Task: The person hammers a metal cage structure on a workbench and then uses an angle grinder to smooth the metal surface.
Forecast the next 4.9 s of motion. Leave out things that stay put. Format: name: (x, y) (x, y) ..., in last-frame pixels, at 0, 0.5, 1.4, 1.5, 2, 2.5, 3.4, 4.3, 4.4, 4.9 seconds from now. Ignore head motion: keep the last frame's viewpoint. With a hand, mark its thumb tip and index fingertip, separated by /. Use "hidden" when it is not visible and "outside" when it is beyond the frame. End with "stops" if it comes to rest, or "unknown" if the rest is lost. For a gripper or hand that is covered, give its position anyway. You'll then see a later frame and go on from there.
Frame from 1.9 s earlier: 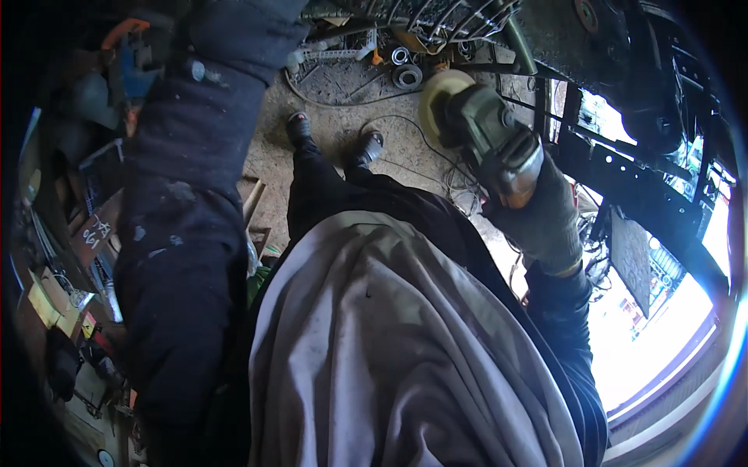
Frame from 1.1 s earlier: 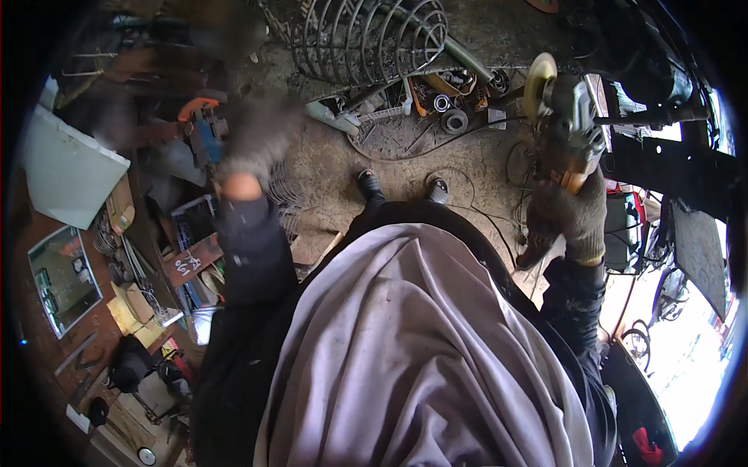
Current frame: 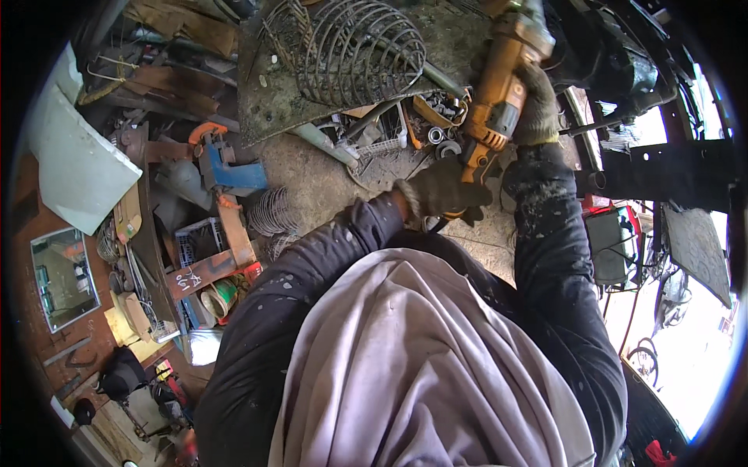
orange angle grinder: (499, 91) (489, 74) (485, 39) (483, 37) (481, 37) (492, 51) stops
metal wire cage: (358, 53) (358, 53) (364, 51) (365, 52) (331, 22) (322, 6) (346, 115) (204, 100) (195, 100) (245, 58)
metal-handled hammer: (437, 75) (437, 75) (437, 75) (437, 75) (437, 75) (437, 75) (437, 75) (385, 41) (385, 40) (471, 40)
left hand: (484, 200)/(488, 173) (497, 148)/(480, 133) (349, 28)/(311, 32) (350, 25)/(322, 31) (257, 13)/(282, 11) (256, 56)/(292, 25) (299, 74)/(267, 27) (220, 76)/(216, 76) (216, 73)/(215, 73) (249, 48)/(241, 48)
right hand: (519, 58)/(493, 50) (482, 66)/(467, 51) (479, 44)/(495, 40) (478, 44)/(496, 41) (483, 37)/(501, 39) (487, 60)/(476, 27) (463, 30)/(398, 72) (418, 62)/(424, 56) (414, 64)/(422, 58) (439, 62)/(453, 51)

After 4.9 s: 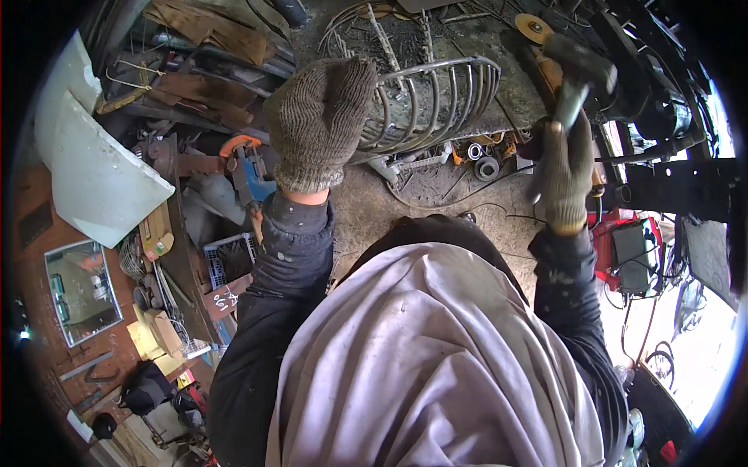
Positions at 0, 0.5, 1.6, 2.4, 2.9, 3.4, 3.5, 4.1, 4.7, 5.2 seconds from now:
metal wire cage: (428, 105) (458, 103) (518, 98) (553, 98) (546, 94) (540, 85) (540, 86) (530, 86) (525, 89) (517, 87)
metal-handled hammer: (572, 99) (523, 115) (579, 162) (612, 180) (647, 192) (640, 179) (656, 220) (592, 149) (581, 148) (584, 143)
left hand: (371, 74)/(350, 70) (433, 81)/(408, 70) (492, 80)/(474, 61) (536, 75)/(511, 53) (529, 68)/(498, 56) (518, 54)/(488, 48) (521, 53)/(487, 47) (483, 43)/(459, 31) (484, 41)/(477, 18) (491, 27)/(492, 5)
right hand: (545, 118)/(547, 102) (501, 147)/(514, 115) (535, 180)/(551, 156) (566, 184)/(589, 162) (595, 200)/(619, 165) (583, 180)/(607, 160) (587, 196)/(617, 172) (555, 170)/(569, 145) (542, 171)/(563, 138) (545, 160)/(565, 129)

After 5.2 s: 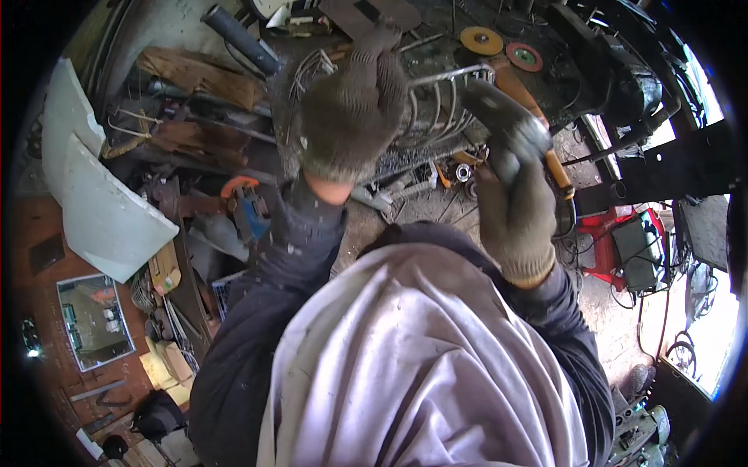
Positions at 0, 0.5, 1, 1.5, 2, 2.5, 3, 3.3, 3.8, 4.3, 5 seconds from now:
metal wire cage: (430, 109) (439, 99) (450, 101) (454, 130) (452, 140) (431, 143) (443, 134) (438, 137) (402, 147) (401, 143) (416, 147)
metal-handled hammer: (505, 146) (562, 170) (555, 142) (552, 120) (548, 130) (539, 119) (542, 123) (515, 121) (509, 118) (523, 111) (534, 122)
left hand: (392, 58)/(391, 36) (388, 59)/(389, 43) (384, 50)/(385, 34) (397, 75)/(392, 65) (405, 119)/(402, 110) (393, 106)/(390, 99) (387, 122)/(386, 104) (387, 122)/(380, 114) (350, 144)/(353, 120) (296, 91)/(330, 81) (362, 131)/(365, 126)
right hand: (479, 172)/(497, 136) (498, 195)/(518, 154) (511, 162)/(525, 133) (531, 130)/(531, 115) (523, 140)/(529, 123) (513, 132)/(520, 118) (520, 126)/(517, 120) (495, 133)/(492, 120) (486, 138)/(482, 123) (499, 129)/(494, 121) (521, 121)/(510, 114)

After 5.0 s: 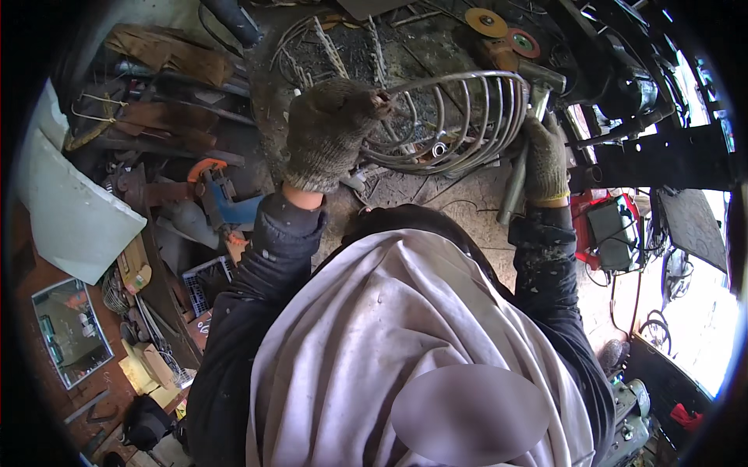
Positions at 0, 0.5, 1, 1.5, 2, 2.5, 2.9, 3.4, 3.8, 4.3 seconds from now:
metal wire cage: (449, 123) (352, 84) (357, 77) (386, 60) (357, 58) (351, 61) (345, 45) (354, 69) stops
metal-handled hammer: (536, 107) (460, 63) (461, 72) (462, 80) stops
left hand: (377, 100)/(376, 95) (263, 107)/(260, 101) (242, 99)/(269, 88) (287, 80)/(313, 53) (281, 110)/(309, 80) (290, 124)/(303, 87) (316, 106)/(323, 76) (356, 113)/(366, 105) (410, 186)/(419, 156) (428, 161)/(426, 133)
right hand: (532, 107)/(518, 98) (448, 62)/(459, 51) (444, 66)/(439, 47) (490, 25)/(474, 14) outside (496, 12)/(480, 14) (493, 119)/(473, 115) (450, 150)/(441, 151) (418, 199)/(412, 151) (383, 152)/(389, 115)

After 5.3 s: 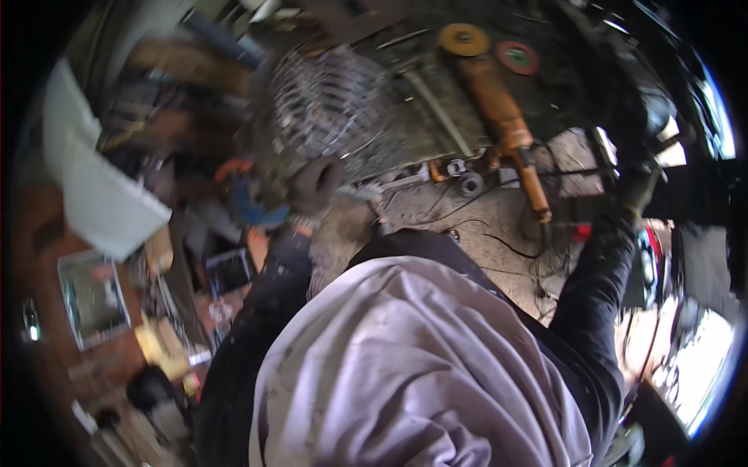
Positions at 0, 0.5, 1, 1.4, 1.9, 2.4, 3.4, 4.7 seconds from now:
welding electrode holder with cable: hidden (649, 141) (670, 254) (586, 331) (451, 305) (474, 320) (490, 373) (490, 350)
left hand: (331, 175)/(330, 171) (331, 178)/(323, 174) (333, 181)/(327, 174) (338, 206)/(338, 193) (340, 213)/(344, 201) (323, 180)/(322, 170) (327, 158)/(323, 149) unknown
right hand: (634, 149)/(629, 138) (641, 133)/(643, 125) (647, 257)/(646, 241) (557, 310)/(565, 299) (414, 301)/(437, 299) (436, 321)/(455, 317) (470, 365)/(477, 363) (471, 348)/(475, 345)

